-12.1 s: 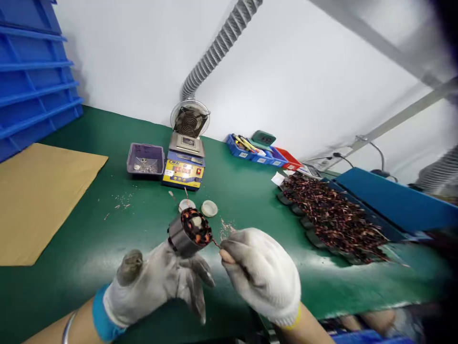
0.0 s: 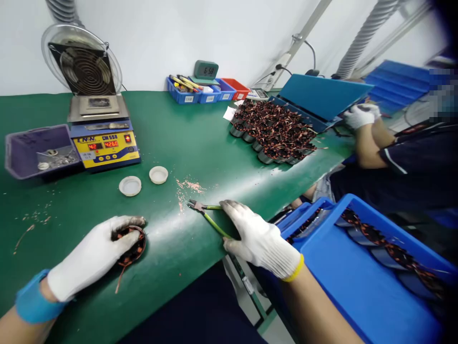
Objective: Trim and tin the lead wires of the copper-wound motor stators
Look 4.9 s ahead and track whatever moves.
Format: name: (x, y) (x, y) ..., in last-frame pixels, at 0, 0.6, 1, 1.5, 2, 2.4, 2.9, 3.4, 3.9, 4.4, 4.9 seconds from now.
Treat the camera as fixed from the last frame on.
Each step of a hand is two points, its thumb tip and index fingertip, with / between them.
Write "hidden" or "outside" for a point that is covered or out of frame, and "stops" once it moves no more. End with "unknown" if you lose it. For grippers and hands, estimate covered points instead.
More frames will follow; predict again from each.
copper-wound motor stator: (130, 244) (132, 253) (132, 255) (132, 254) (133, 253) (133, 253) (133, 254) (132, 252) (131, 254) (128, 255) (127, 255)
green-handled wire cutters: (213, 216) (212, 210) (199, 208) (187, 210) (172, 216) (173, 215) (169, 207) (159, 217) (158, 218) (146, 222) (142, 225)
left hand: (146, 230)/(145, 223) (153, 226)/(154, 227) stops
right hand: (227, 242)/(221, 204) (223, 221)/(223, 211) (208, 213)/(195, 192) (195, 222)/(179, 201) (190, 218)/(165, 200) (186, 215)/(165, 201) (180, 209)/(161, 192) (176, 215)/(153, 199) (174, 215)/(157, 204) (163, 212)/(140, 202) (155, 211)/(141, 204)

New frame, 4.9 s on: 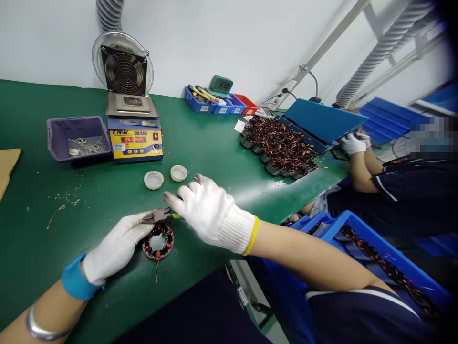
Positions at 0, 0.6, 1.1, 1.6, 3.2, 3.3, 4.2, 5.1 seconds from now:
copper-wound motor stator: (157, 240) (158, 239) (158, 240) (147, 237) hidden (146, 226) hidden hidden
green-handled wire cutters: (169, 214) (171, 214) (210, 199) (242, 239) (207, 242) (207, 243) (207, 248) (237, 206)
left hand: (163, 221)/(172, 210) (162, 221)/(172, 211) (140, 239)/(158, 214) (158, 238)/(142, 245) unknown
right hand: (183, 202)/(167, 195) (182, 204)/(169, 197) (206, 207)/(194, 184) (220, 268)/(199, 233) (172, 281)/(171, 238) (175, 274)/(170, 234) (187, 253)/(177, 231) (223, 212)/(227, 199)

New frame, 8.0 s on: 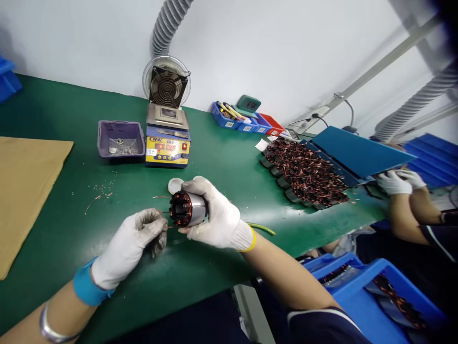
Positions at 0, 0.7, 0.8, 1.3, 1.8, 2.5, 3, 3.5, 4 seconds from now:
copper-wound motor stator: (188, 208) (189, 222) (187, 224) (200, 184) (185, 177) (193, 170) (191, 137) (164, 85) (177, 82)
left hand: (173, 217)/(162, 229) (153, 208)/(152, 215) (157, 212)/(150, 212) (169, 213)/(158, 207) (170, 219)/(161, 208) (171, 222)/(162, 210) (169, 225)/(164, 213) (166, 225)/(164, 214) (166, 227)/(165, 217)
right hand: (179, 233)/(182, 188) (180, 249)/(181, 200) (179, 249)/(179, 202) (196, 201)/(191, 167) (188, 191)/(178, 169) (193, 168)/(190, 170) (188, 139)/(188, 142) (166, 100)/(164, 95) (175, 89)/(181, 85)

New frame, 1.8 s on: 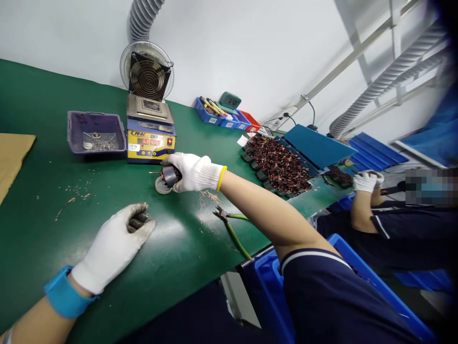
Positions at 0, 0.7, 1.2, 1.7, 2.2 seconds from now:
copper-wound motor stator: (171, 174) (179, 167) (175, 132) (144, 75) (159, 72)
left hand: (157, 218)/(147, 208) (159, 221)/(147, 209) (156, 225)/(150, 212) (152, 225)/(149, 214) (152, 227)/(151, 216)
right hand: (174, 188)/(163, 165) (179, 164)/(176, 166) (173, 134)/(173, 137) (147, 91)/(144, 86) (156, 80)/(163, 76)

